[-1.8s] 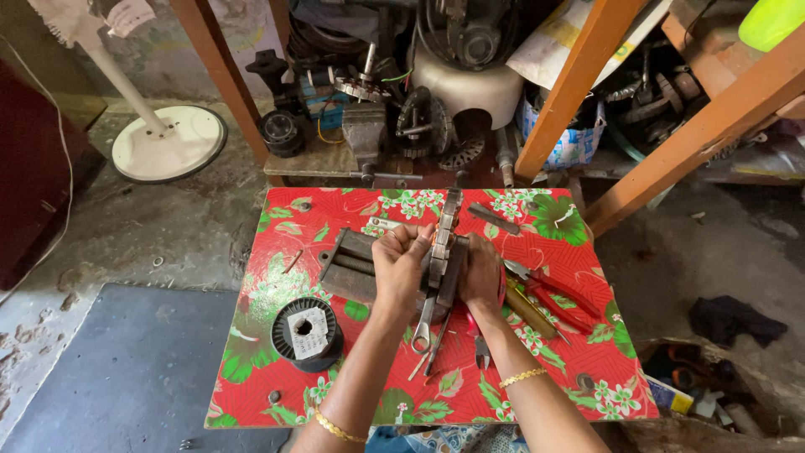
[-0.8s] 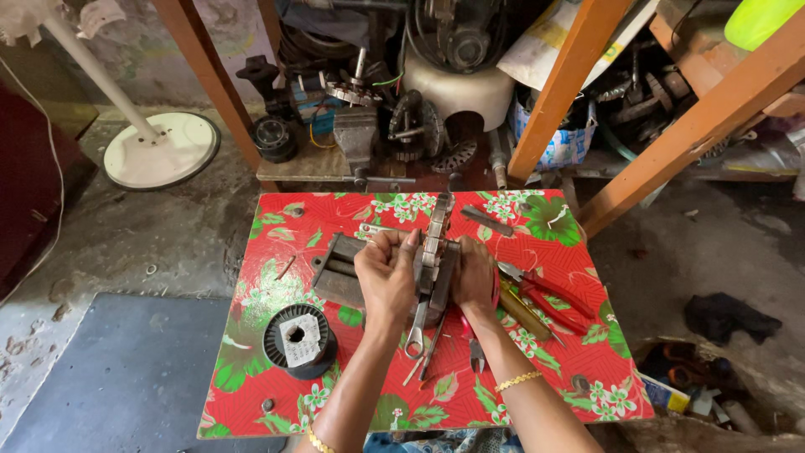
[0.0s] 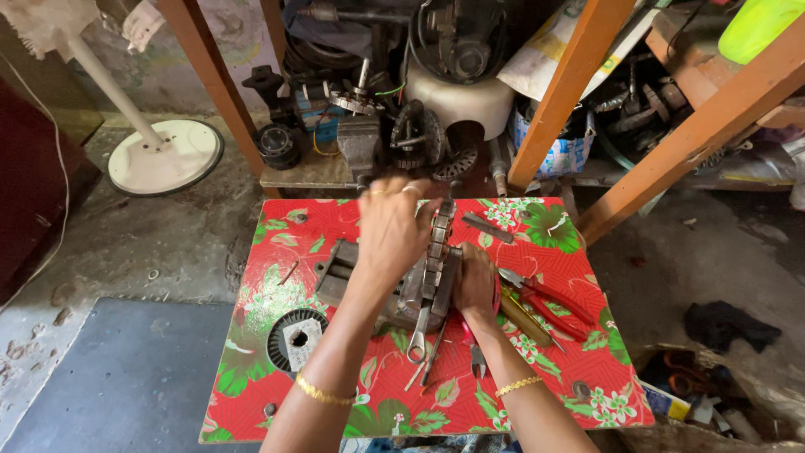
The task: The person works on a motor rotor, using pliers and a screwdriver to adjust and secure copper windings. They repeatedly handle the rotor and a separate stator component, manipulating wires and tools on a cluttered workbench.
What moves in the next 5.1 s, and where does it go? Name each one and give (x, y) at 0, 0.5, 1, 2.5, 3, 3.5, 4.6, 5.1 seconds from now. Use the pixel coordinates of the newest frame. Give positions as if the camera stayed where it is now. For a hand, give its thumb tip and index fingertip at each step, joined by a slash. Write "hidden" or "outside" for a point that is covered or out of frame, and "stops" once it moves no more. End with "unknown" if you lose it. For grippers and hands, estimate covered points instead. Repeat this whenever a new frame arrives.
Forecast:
round motor stator with shaft and copper windings: (439, 239) (436, 241) (435, 241) (448, 248) (436, 250) (446, 219) (446, 280) (433, 270)
left hand: (432, 203)/(425, 187) (401, 169)/(405, 188) (386, 180)/(389, 188) (365, 201)/(367, 211) (367, 205)/(375, 212) (369, 171)/(374, 178) (465, 248)/(460, 240) (462, 316)/(390, 232)
right hand: (457, 257)/(459, 249) (455, 257)/(458, 248) (452, 255)/(457, 249) (439, 249)/(456, 204) (458, 217)/(460, 183) (476, 204)/(465, 176) (470, 274)/(474, 234) (488, 256)/(485, 250)

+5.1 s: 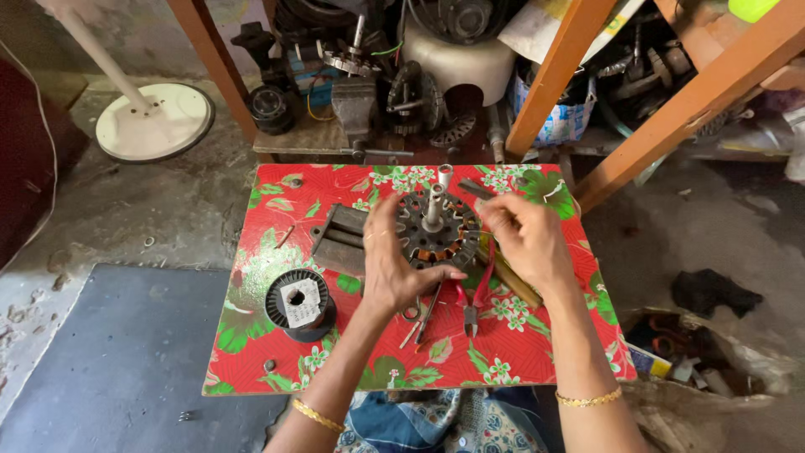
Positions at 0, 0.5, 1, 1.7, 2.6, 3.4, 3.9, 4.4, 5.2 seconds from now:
left hand: (462, 275)/(394, 192) (446, 294)/(390, 212) (394, 232)/(397, 219) (388, 217)/(402, 219) (388, 214)/(405, 224) (385, 206)/(393, 236) (385, 219)/(403, 224) (445, 305)/(432, 297) (419, 284)/(409, 272)
right hand: (489, 219)/(486, 213) (483, 244)/(495, 250) (477, 266)/(484, 273) (458, 292)/(463, 296) (538, 267)/(542, 272) (459, 349)/(468, 353) (425, 352)/(434, 357) (456, 361)/(454, 359) (454, 305)/(444, 299)

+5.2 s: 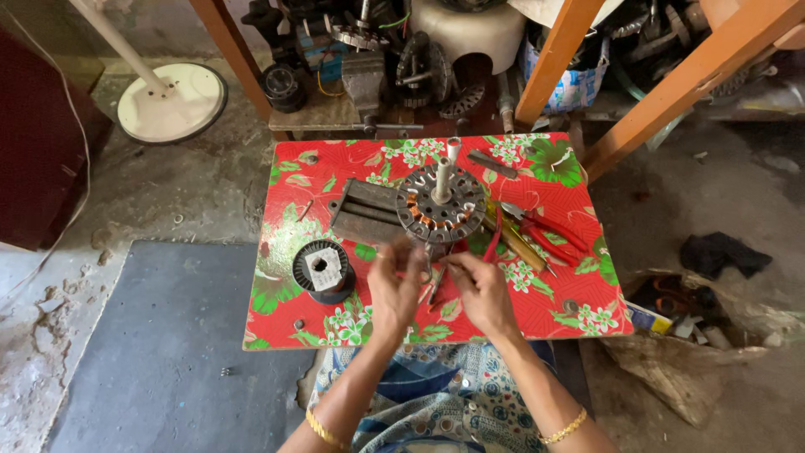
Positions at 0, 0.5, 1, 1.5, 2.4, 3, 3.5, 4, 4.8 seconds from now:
black spool of copper wire: (323, 271) (323, 271) (323, 271) (323, 271) (323, 271) (366, 259) (402, 253) (405, 241) (385, 242)
left hand: (419, 252)/(411, 242) (434, 276)/(434, 269) (458, 302)/(459, 298) (406, 289)/(401, 289) (374, 260)/(367, 258) (367, 277)/(356, 227) (384, 250)/(372, 214) (373, 236)/(381, 225) (354, 243)/(366, 236)
right hand: (454, 271)/(445, 266) (442, 283)/(435, 282) (467, 273)/(460, 273) (484, 262)/(480, 266) (418, 316)/(410, 319) (397, 289)/(382, 296) (496, 226)/(488, 218) (482, 242)/(488, 232) (424, 264)/(424, 265)

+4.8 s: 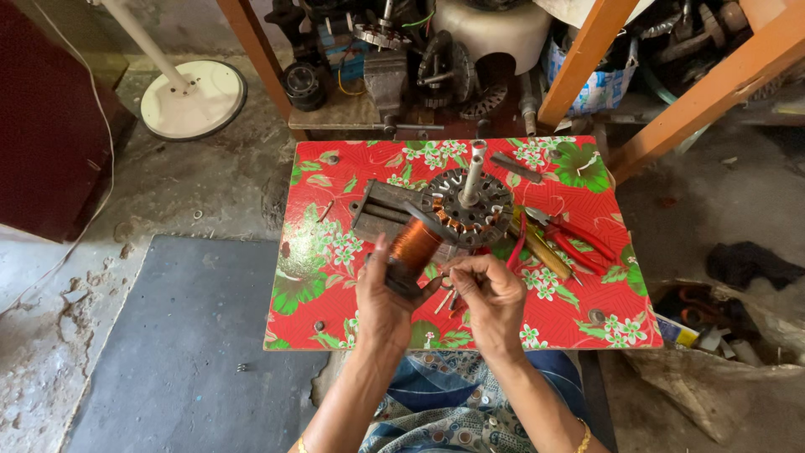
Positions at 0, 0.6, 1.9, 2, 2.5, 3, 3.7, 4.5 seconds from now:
black spool of copper wire: (415, 248) (388, 258) (366, 289) stops
left hand: (380, 246)/(392, 239) (363, 256)/(353, 251) (427, 241)/(432, 243) (428, 240)/(433, 241) (431, 234)/(436, 238) (447, 252)/(452, 249) (447, 253)/(452, 253) (461, 275)/(462, 280)
right hand: (453, 271)/(454, 273) (470, 259)/(469, 263) (422, 301)/(428, 303) (424, 306)/(430, 308) (430, 322)/(438, 325) (477, 251)/(464, 264) (465, 270)/(461, 271) (468, 279)/(473, 275)

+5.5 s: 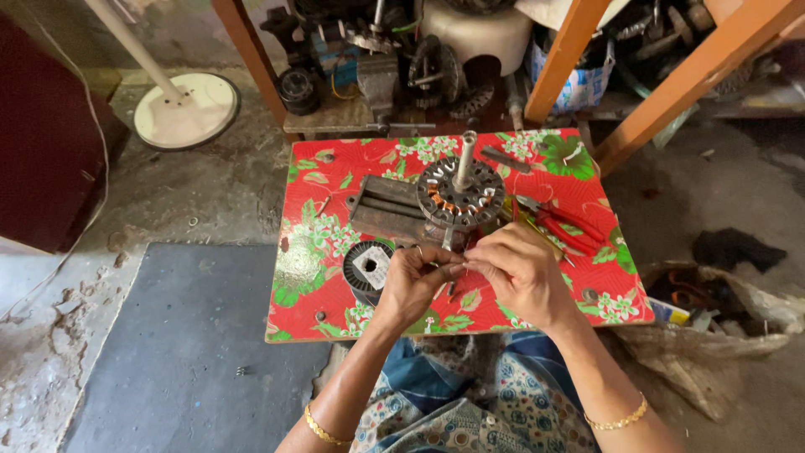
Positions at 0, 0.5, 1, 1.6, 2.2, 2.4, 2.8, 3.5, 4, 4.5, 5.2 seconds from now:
left hand: (457, 267)/(460, 265) (440, 266)/(445, 258) (446, 264)/(449, 260) (443, 263)/(448, 255) (447, 265)/(452, 255) (445, 264)/(452, 254) (449, 257)/(450, 249) (448, 233)/(452, 226) (445, 225)/(449, 217) (451, 224)/(457, 225) (447, 230)/(454, 231)
right hand: (471, 261)/(469, 251) (469, 243)/(458, 263) (461, 258)/(460, 249) (483, 243)/(487, 225) (466, 252)/(473, 271) (483, 245)/(472, 257) (466, 247)/(465, 237) (469, 232)/(471, 210) (467, 207)/(472, 230) (476, 209)/(480, 209) (462, 233)/(461, 228)

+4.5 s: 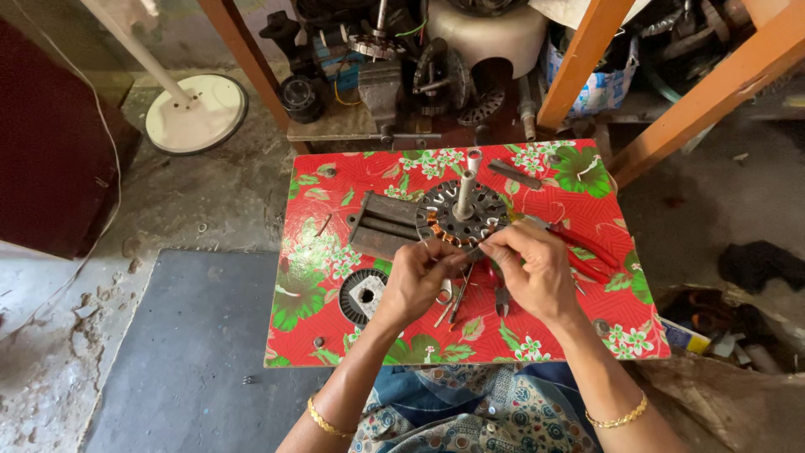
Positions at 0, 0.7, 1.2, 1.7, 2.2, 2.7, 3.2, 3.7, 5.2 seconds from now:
right hand: (483, 245)/(488, 244) (468, 271)/(467, 266) (466, 261)/(464, 255) (463, 262)/(469, 259) (468, 259)/(464, 263) (470, 253)/(467, 256) (474, 256)/(473, 252) (462, 262)/(464, 254) (477, 257)/(478, 264)

